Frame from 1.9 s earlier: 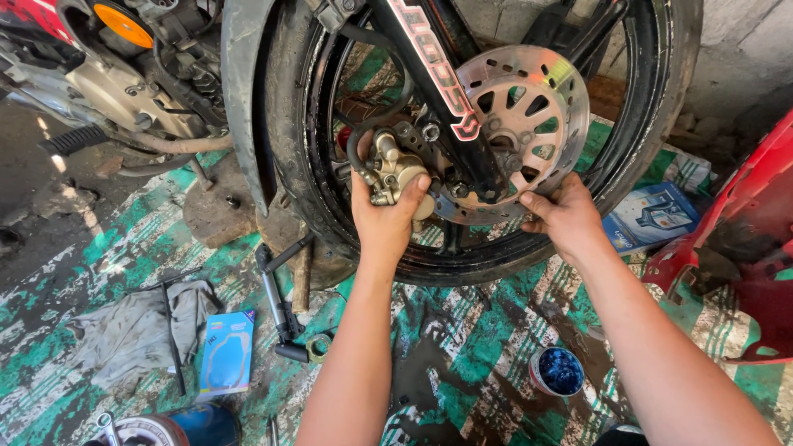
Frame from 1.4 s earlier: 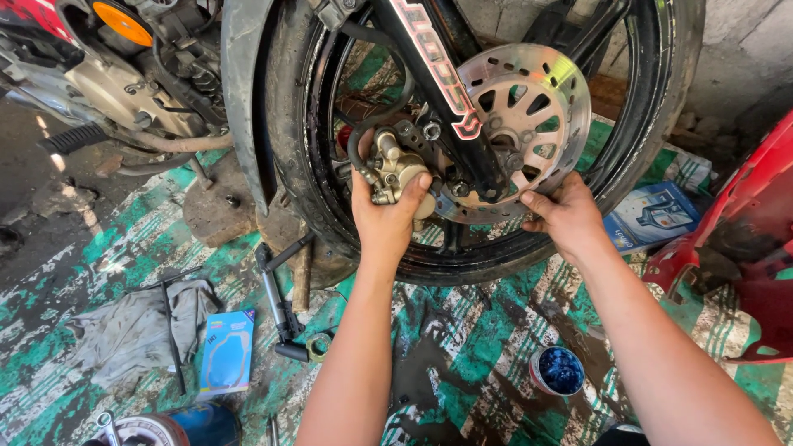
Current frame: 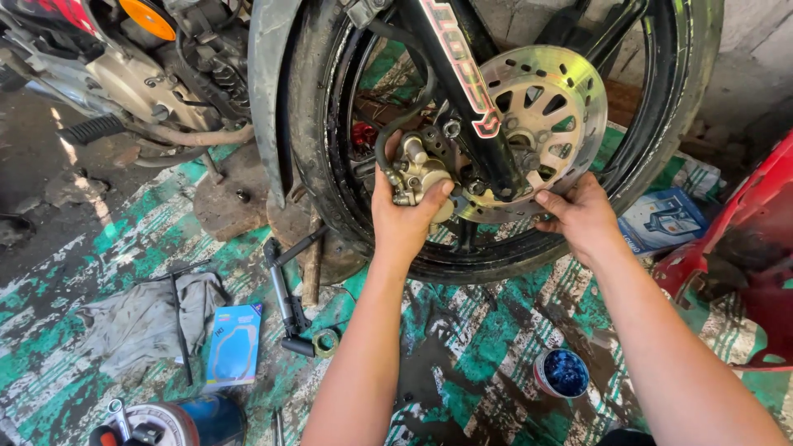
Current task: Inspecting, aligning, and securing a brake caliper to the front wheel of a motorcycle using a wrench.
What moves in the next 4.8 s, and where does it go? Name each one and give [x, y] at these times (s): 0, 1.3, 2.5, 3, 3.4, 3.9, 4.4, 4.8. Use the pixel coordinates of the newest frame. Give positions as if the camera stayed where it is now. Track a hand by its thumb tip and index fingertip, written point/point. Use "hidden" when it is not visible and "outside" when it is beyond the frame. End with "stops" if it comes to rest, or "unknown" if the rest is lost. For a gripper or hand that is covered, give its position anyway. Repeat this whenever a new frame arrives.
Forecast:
left hand: [460, 181]/[402, 134] [461, 184]/[400, 136] [448, 181]/[389, 144] [451, 182]/[393, 143] [457, 182]/[397, 141] [445, 184]/[400, 140] [458, 177]/[404, 147] [457, 178]/[402, 152]

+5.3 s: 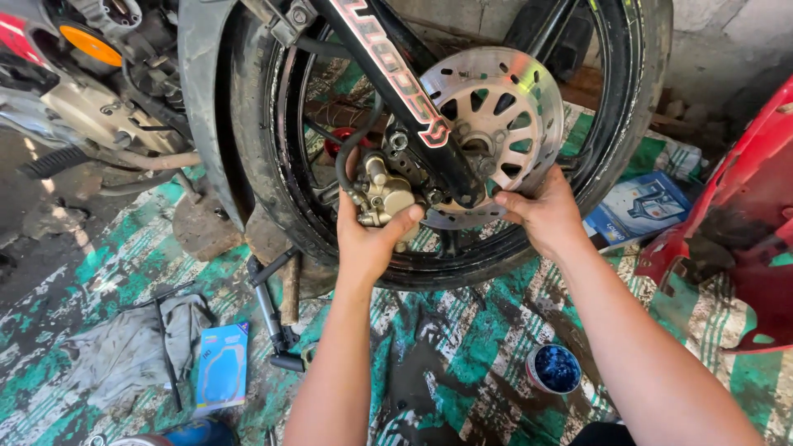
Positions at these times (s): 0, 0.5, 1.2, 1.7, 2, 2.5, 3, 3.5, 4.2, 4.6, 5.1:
gold brake caliper: [387, 192] [386, 193] [385, 194] [373, 245] [369, 309] [355, 317] [357, 328] [352, 332] [328, 335] [322, 334] [313, 335]
left hand: [430, 211]/[363, 157] [424, 205]/[358, 160] [426, 209]/[359, 160] [397, 267]/[362, 206] [327, 310]/[395, 283] [316, 293]/[385, 275] [331, 320]/[377, 302] [327, 335]/[371, 310] [286, 320]/[373, 291] [273, 315]/[360, 301] [269, 313]/[347, 294]
right hand: [496, 193]/[522, 168] [496, 194]/[524, 169] [499, 195]/[523, 173] [500, 197]/[529, 184] [465, 311]/[477, 225] [357, 426]/[369, 261] [358, 420]/[356, 292] [365, 419]/[357, 293] [393, 385]/[367, 282] [391, 315]/[371, 286] [367, 348]/[351, 313]

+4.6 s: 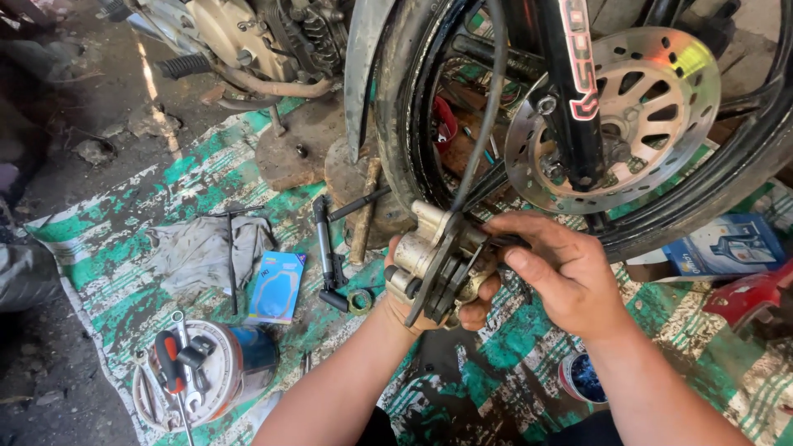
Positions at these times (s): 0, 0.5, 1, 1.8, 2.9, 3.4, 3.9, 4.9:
gold brake caliper: [440, 263] [435, 261] [439, 259] [450, 262] [454, 262] [460, 264] [461, 273] [471, 278]
left hand: [396, 235]/[484, 240] [389, 234]/[468, 233] [388, 258]/[449, 253] [415, 245]/[472, 236] [421, 248]/[488, 247] [426, 250]/[486, 243] [429, 262]/[481, 247] [440, 268]/[481, 254]
right hand: [513, 259]/[498, 229] [494, 281]/[486, 245] [498, 271]/[492, 234] [483, 290]/[488, 220] [477, 328]/[498, 223] [459, 332]/[494, 226] [463, 337]/[499, 240] [470, 340]/[509, 240]

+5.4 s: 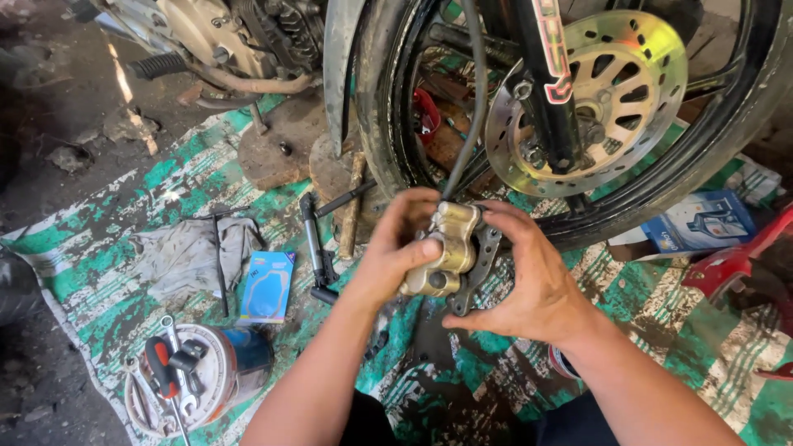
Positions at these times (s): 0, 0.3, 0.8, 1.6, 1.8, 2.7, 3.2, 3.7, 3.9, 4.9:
gold brake caliper: [452, 251] [440, 251] [447, 257] [441, 256] [442, 254] [450, 249] [450, 248] [448, 246] [454, 245] [476, 261]
left hand: [434, 260]/[438, 200] [449, 270]/[432, 190] [427, 262]/[441, 196] [419, 272]/[443, 201] [421, 270]/[444, 199] [472, 273]/[463, 216] [474, 267]/[464, 216] [468, 266]/[460, 212] [470, 299]/[452, 196] [485, 320]/[469, 209]
right hand: [450, 324]/[486, 215] [442, 322]/[470, 216] [484, 291]/[472, 218] [492, 237]/[478, 231] [490, 237]/[479, 227] [469, 266]/[475, 231] [475, 259]/[469, 223] [476, 254]/[467, 225] [484, 247]/[469, 227] [500, 273]/[489, 224]

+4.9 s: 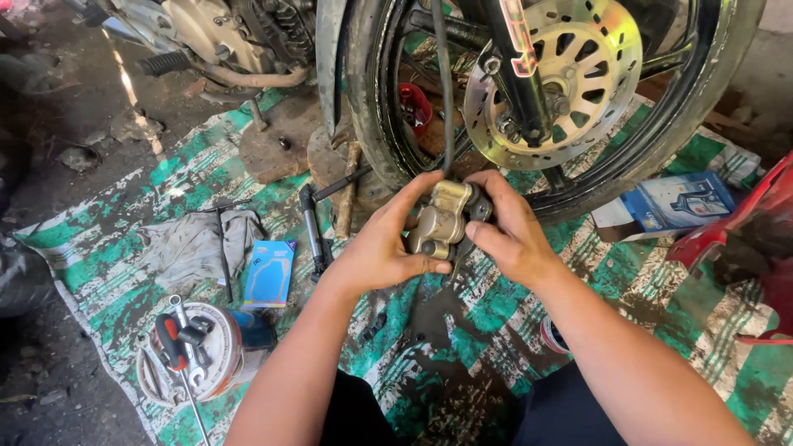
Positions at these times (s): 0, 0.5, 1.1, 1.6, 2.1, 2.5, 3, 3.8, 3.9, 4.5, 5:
gold brake caliper: [446, 221] [446, 217] [436, 209] [439, 213] [445, 215] [432, 210] [433, 207] [436, 209] [437, 210] [431, 207] [420, 216]
left hand: [454, 272]/[437, 172] [456, 273]/[436, 167] [440, 257]/[414, 157] [441, 260]/[421, 158] [453, 256]/[435, 174] [455, 201]/[434, 172] [453, 245]/[438, 176] [452, 242]/[441, 185] [454, 238]/[440, 184] [446, 224]/[437, 189] [422, 222]/[431, 197]
right hand: [468, 231]/[460, 190] [466, 232]/[467, 180] [438, 280]/[468, 158] [441, 262]/[463, 166] [458, 262]/[471, 182] [452, 231]/[454, 179] [462, 218]/[454, 179] [458, 221]/[450, 182] [460, 218]/[451, 180] [442, 234]/[456, 165] [419, 281]/[443, 173]

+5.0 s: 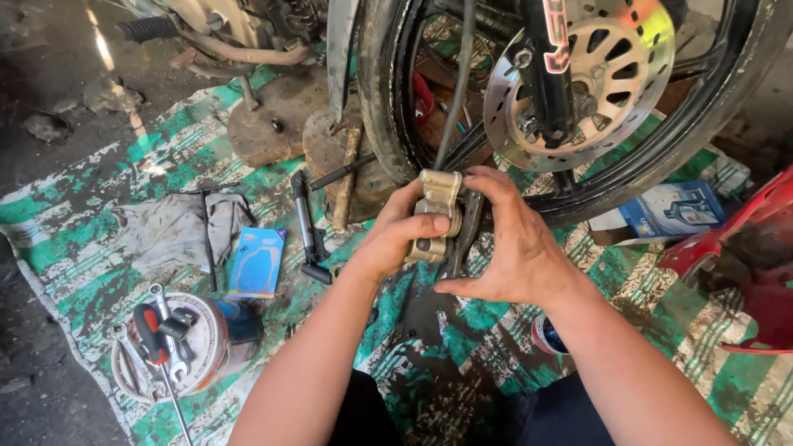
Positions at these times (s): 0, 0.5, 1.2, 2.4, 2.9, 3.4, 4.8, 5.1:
gold brake caliper: [444, 219] [449, 225] [450, 225] hidden hidden hidden [452, 200] [451, 198]
silver combination wrench: [169, 332] [169, 332] [169, 332] [169, 332] [184, 282] [198, 236] [510, 214] [533, 220]
left hand: [447, 227]/[455, 199] [452, 241]/[463, 204] [453, 241]/[464, 203] [478, 195]/[462, 167] unknown
right hand: [438, 287]/[473, 176] [443, 287]/[481, 188] [445, 291]/[480, 183] [285, 330]/[276, 317] [213, 275]/[224, 269] [243, 188]/[251, 193] [542, 246]/[525, 220] [541, 247]/[531, 221]

